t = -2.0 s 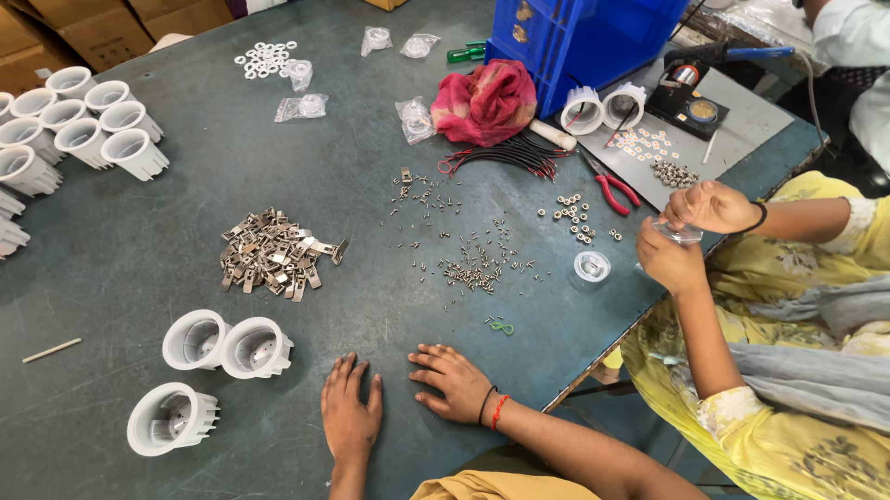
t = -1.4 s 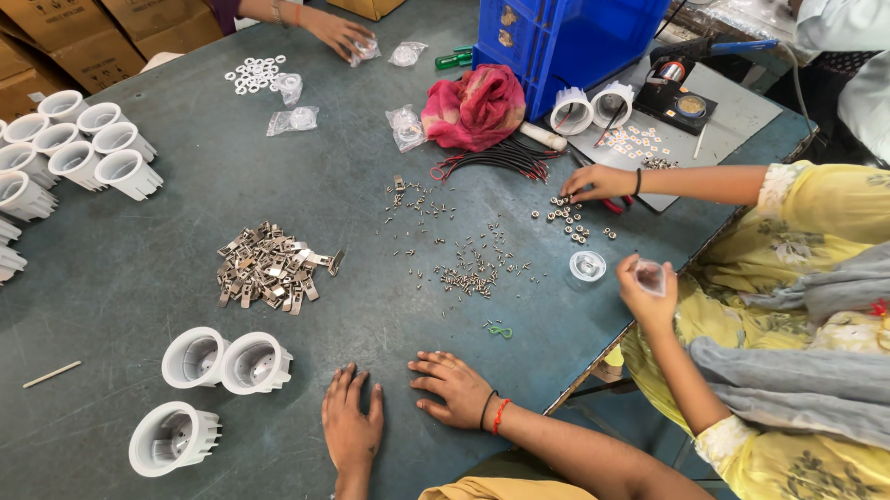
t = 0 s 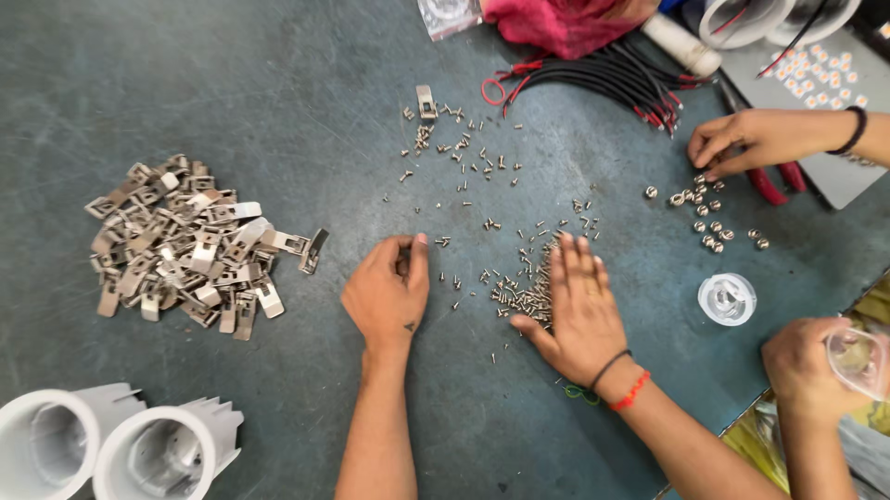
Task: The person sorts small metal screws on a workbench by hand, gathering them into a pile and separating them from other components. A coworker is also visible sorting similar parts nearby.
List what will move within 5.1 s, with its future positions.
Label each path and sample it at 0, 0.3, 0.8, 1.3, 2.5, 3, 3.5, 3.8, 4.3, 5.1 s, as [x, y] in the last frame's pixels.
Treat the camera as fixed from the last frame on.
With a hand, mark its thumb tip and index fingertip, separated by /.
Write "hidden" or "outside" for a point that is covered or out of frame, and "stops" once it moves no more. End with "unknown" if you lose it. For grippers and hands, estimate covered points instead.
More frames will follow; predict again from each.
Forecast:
pile of small metal screws: [531, 289] [514, 261] [531, 272] [523, 258] [523, 258] [504, 276] [547, 301] [544, 309] [519, 311] [508, 307]
metal spring clip: [426, 103] [426, 103] [426, 103] [455, 96] [383, 230] stops
black cable with red tips: [591, 81] [591, 81] [591, 81] [591, 81] [563, 103] [596, 192] stops
left hand: [420, 239]/[412, 246] [432, 218]/[422, 229] [459, 226]/[448, 236] [455, 224]/[447, 236] [504, 111]/[468, 71] [528, 290]/[494, 224] [515, 278]/[507, 219] [568, 297]/[547, 245] [526, 265]/[527, 231] [482, 255]/[503, 223]
right hand: [513, 318]/[560, 245] [527, 262]/[565, 198] [526, 218]/[527, 169] [468, 106]/[478, 96] [491, 152]/[493, 97] [516, 293]/[504, 239] [554, 353]/[597, 271] [511, 347]/[529, 267] [599, 308]/[589, 263] [624, 334]/[604, 321]

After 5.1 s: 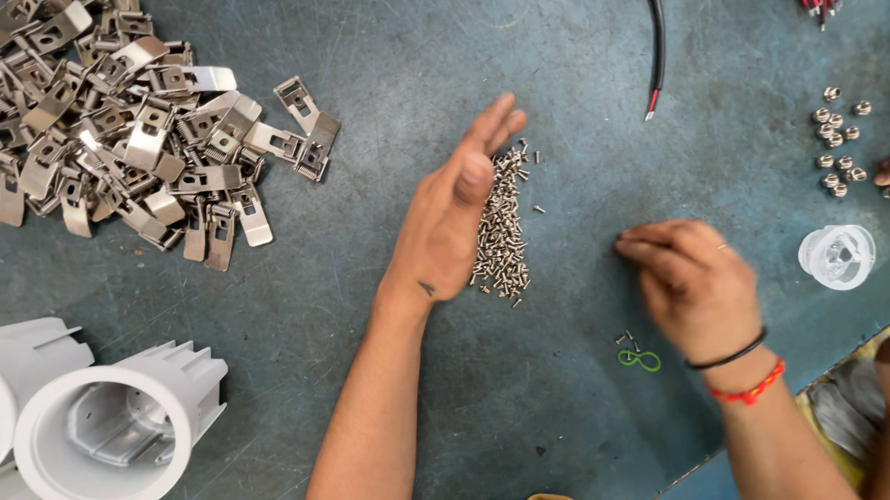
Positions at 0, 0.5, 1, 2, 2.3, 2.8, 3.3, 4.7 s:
small bunch of wide-head screws: hidden hidden hidden hidden hidden hidden [627, 225] [664, 181]
left hand: [470, 169]/[500, 95] [433, 153]/[492, 93] [421, 157]/[489, 92] stops
right hand: [651, 262]/[628, 246] [618, 236]/[608, 214] [532, 242]/[525, 226] [528, 262]/[529, 250] [523, 261]/[525, 247] [520, 268]/[520, 254] [637, 217]/[638, 206] [694, 190]/[664, 184]

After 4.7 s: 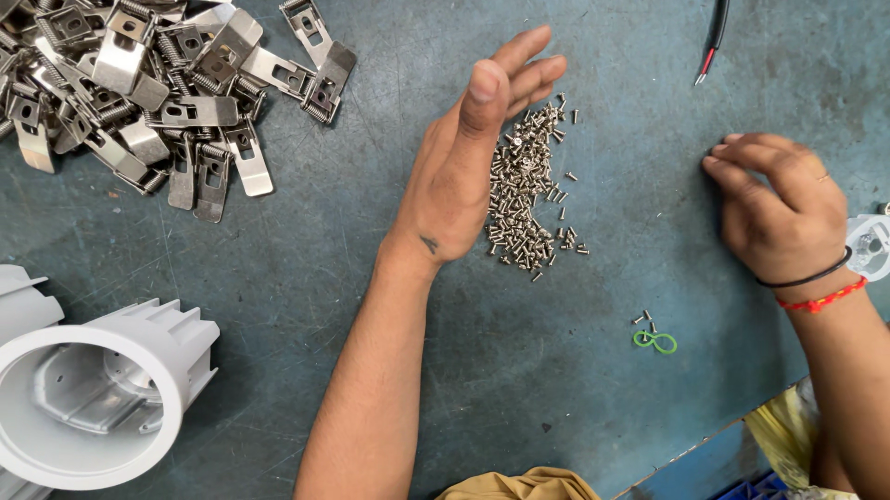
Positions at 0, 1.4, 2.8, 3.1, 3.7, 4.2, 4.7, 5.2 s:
left hand: [469, 87]/[536, 32] [468, 102]/[534, 36] [469, 95]/[530, 34] [473, 93]/[531, 40] [477, 102]/[536, 47] [481, 102]/[538, 48] [476, 96]/[541, 45] [476, 100]/[530, 54]
right hand: [737, 170]/[707, 160] [557, 270]/[540, 244] [627, 318]/[605, 298] [675, 234]/[667, 220] [658, 247]/[687, 199] [656, 215]/[658, 188] [724, 164]/[712, 155] [575, 313]/[567, 291]

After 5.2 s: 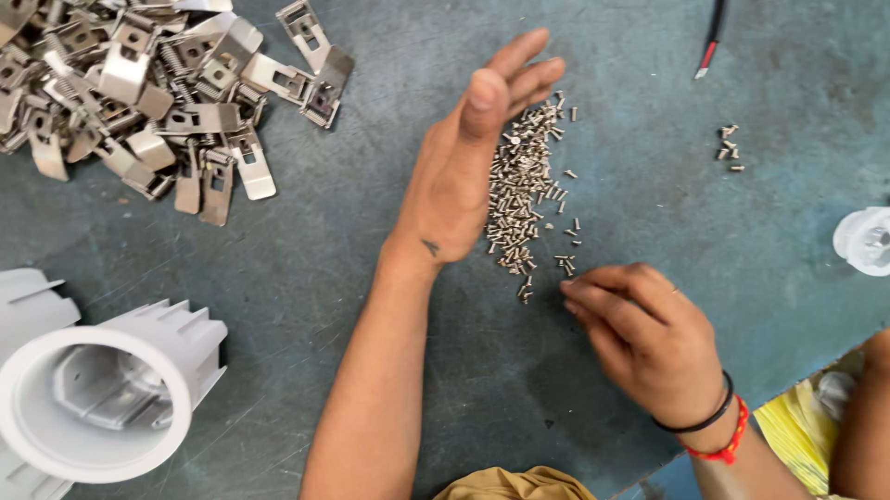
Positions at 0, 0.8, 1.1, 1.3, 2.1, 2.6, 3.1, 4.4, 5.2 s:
left hand: [472, 94]/[531, 46] [472, 103]/[531, 47] [472, 103]/[533, 49] [471, 108]/[534, 43] [468, 113]/[526, 53] [474, 111]/[524, 55] [471, 110]/[525, 52] [463, 115]/[517, 54] [504, 270]/[467, 254]
right hand: [577, 306]/[569, 284] [531, 323]/[520, 300] [600, 325]/[587, 305] [717, 246]/[704, 237] [551, 271]/[523, 249] [535, 296]/[521, 275] [594, 289]/[582, 267] [529, 305]/[532, 285] [547, 238]/[546, 217]

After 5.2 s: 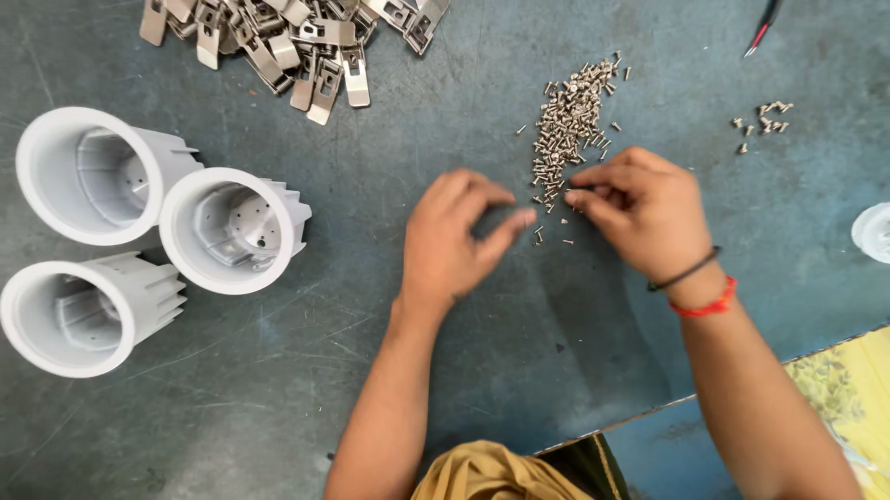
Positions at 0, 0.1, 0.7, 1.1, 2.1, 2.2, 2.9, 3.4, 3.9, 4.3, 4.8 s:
left hand: [536, 211]/[508, 193] [532, 225]/[508, 188] [539, 208]/[528, 199] [516, 206]/[516, 195] [531, 201]/[536, 191] [526, 209]/[529, 203] [529, 201]/[520, 202] [539, 208]/[531, 197] [540, 194]/[530, 193] [534, 209]/[524, 199] [512, 180]/[507, 166]
right hand: [575, 198]/[579, 179] [566, 194]/[572, 178] [617, 189]/[616, 177] [587, 195]/[601, 181] [587, 200]/[606, 180] [588, 193]/[596, 180] [576, 201]/[590, 186] [587, 191]/[595, 182] [573, 170]/[587, 164] [591, 174]/[594, 168] [567, 178]/[567, 171]

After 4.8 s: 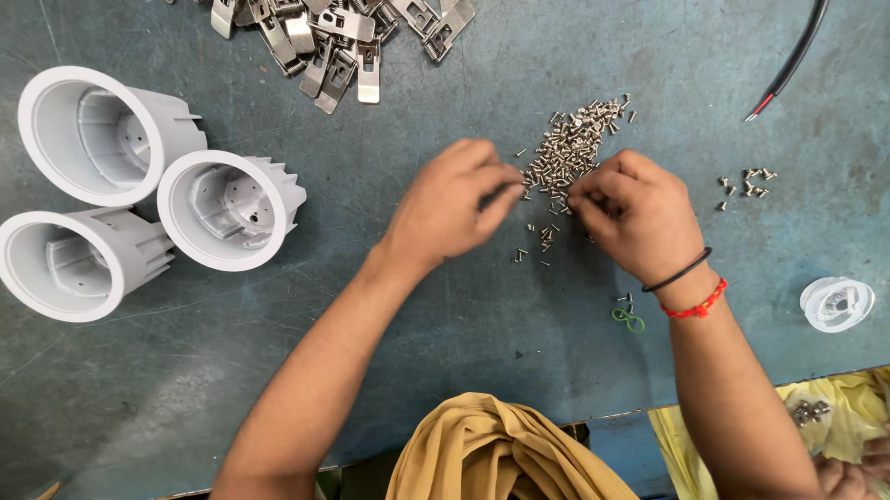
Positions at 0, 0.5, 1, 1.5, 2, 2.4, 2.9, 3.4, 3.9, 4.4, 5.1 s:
left hand: [519, 192]/[517, 178] [525, 213]/[516, 198] [504, 205]/[509, 200] [535, 158]/[538, 158] [527, 208]/[525, 192] [475, 136]/[484, 144] [522, 182]/[522, 166] [521, 192]/[513, 192] [526, 205]/[519, 194] [533, 206]/[526, 199] [539, 181]/[539, 170]
right hand: [572, 200]/[574, 193] [558, 208]/[570, 193] [563, 216]/[573, 203] [560, 196]/[562, 180] [560, 191]/[572, 183] [549, 205]/[551, 194] [541, 205]/[551, 194] [551, 208]/[565, 194] [553, 211]/[565, 198] [556, 184]/[559, 171] [552, 204]/[565, 191]

